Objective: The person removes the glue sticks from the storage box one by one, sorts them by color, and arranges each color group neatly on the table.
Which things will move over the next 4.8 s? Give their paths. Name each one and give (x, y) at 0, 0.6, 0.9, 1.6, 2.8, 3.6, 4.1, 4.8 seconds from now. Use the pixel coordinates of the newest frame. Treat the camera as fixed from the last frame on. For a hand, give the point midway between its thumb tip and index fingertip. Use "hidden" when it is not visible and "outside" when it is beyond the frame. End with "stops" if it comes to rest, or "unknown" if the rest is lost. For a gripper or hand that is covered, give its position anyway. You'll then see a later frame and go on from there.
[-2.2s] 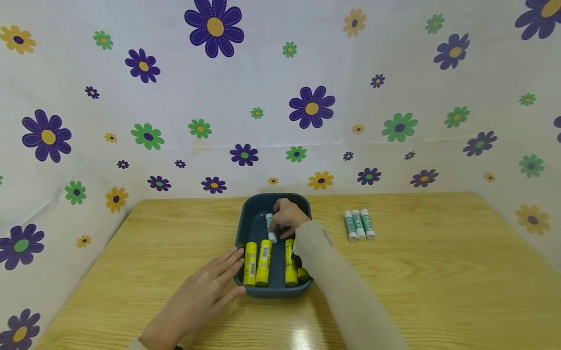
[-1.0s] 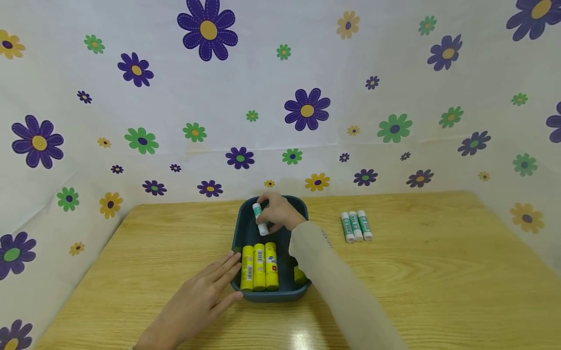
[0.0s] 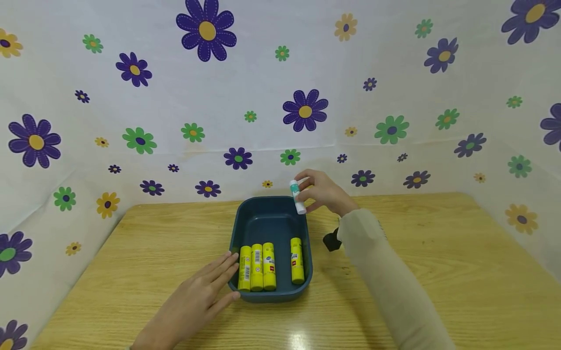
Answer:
white and green glue stick: (298, 197) (316, 200) (329, 202) (363, 207) (375, 223) (369, 224) stops
right hand: (296, 189) (314, 192) (328, 193) (360, 197) (371, 214) (373, 210) (362, 193) (311, 203)

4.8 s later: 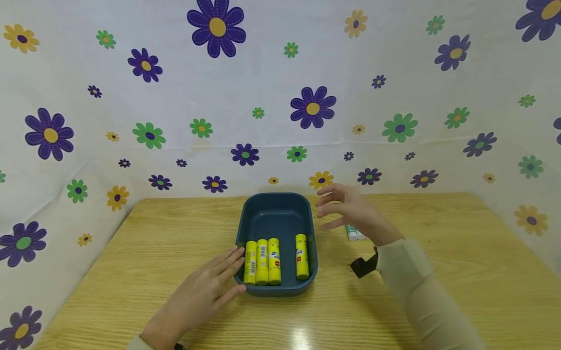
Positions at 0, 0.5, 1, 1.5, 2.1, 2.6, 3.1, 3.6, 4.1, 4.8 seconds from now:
yellow glue stick: (274, 262) (274, 262) (274, 262) (274, 261) (272, 261) (271, 262) (278, 247) (307, 229) (341, 235) (361, 248)
right hand: (317, 201) (292, 221) (278, 236) (274, 241) (271, 246) (269, 249) (277, 235) (305, 218) (338, 223) (357, 235)

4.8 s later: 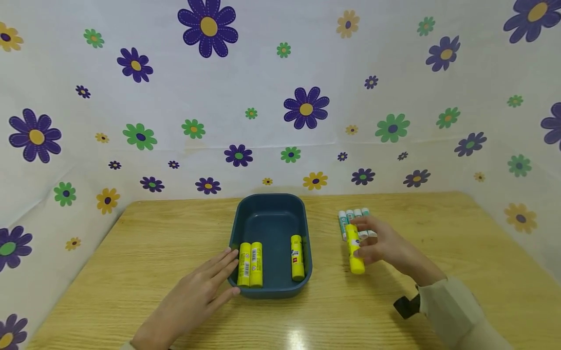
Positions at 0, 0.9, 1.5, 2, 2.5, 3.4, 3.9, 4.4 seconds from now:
yellow glue stick: (355, 249) (355, 263) stops
right hand: (351, 235) (349, 249) (349, 251) (350, 251) (352, 247) (319, 216) (279, 234) (263, 248)

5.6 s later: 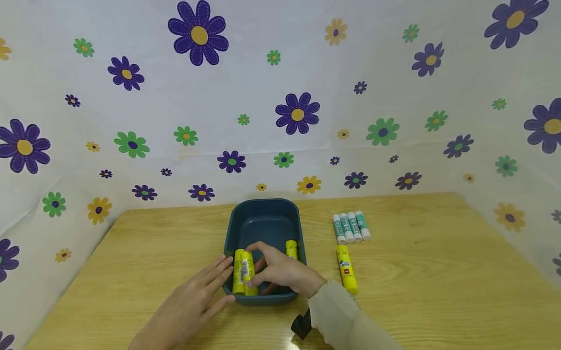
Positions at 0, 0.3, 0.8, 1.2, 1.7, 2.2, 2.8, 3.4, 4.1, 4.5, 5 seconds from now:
yellow glue stick: (249, 273) (249, 273) (250, 273) (251, 273) (255, 266) (277, 245) (311, 235) (341, 239) (365, 252) (365, 260) (361, 266)
right hand: (249, 263) (248, 263) (247, 264) (248, 265) (251, 252) (276, 231) (310, 221) (340, 225) (361, 237) (360, 244) (355, 251)

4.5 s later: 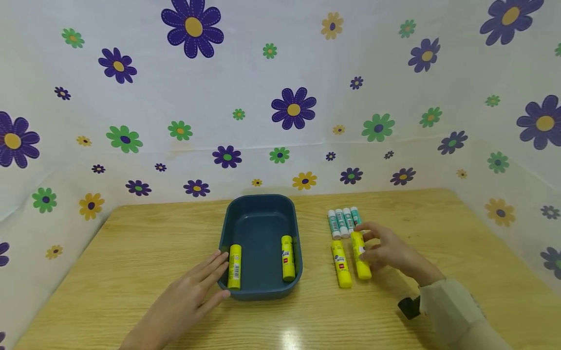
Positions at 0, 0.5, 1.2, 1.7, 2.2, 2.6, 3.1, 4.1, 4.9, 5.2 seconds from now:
right hand: (355, 240) (350, 247) (352, 235) (330, 208) (304, 209) (273, 224) (252, 243) (241, 255) (238, 251) (239, 247)

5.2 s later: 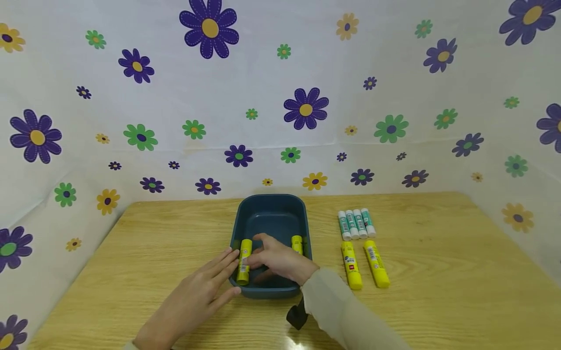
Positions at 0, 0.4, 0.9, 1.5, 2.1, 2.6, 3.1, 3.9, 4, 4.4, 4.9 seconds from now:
yellow glue stick: (245, 262) (244, 262) (252, 258) (270, 243) (298, 229) (321, 224) (347, 227) (381, 238) (387, 242) (394, 252) (389, 263)
right hand: (250, 245) (245, 248) (253, 244) (271, 231) (298, 216) (319, 212) (345, 214) (377, 224) (382, 227) (386, 237) (384, 249)

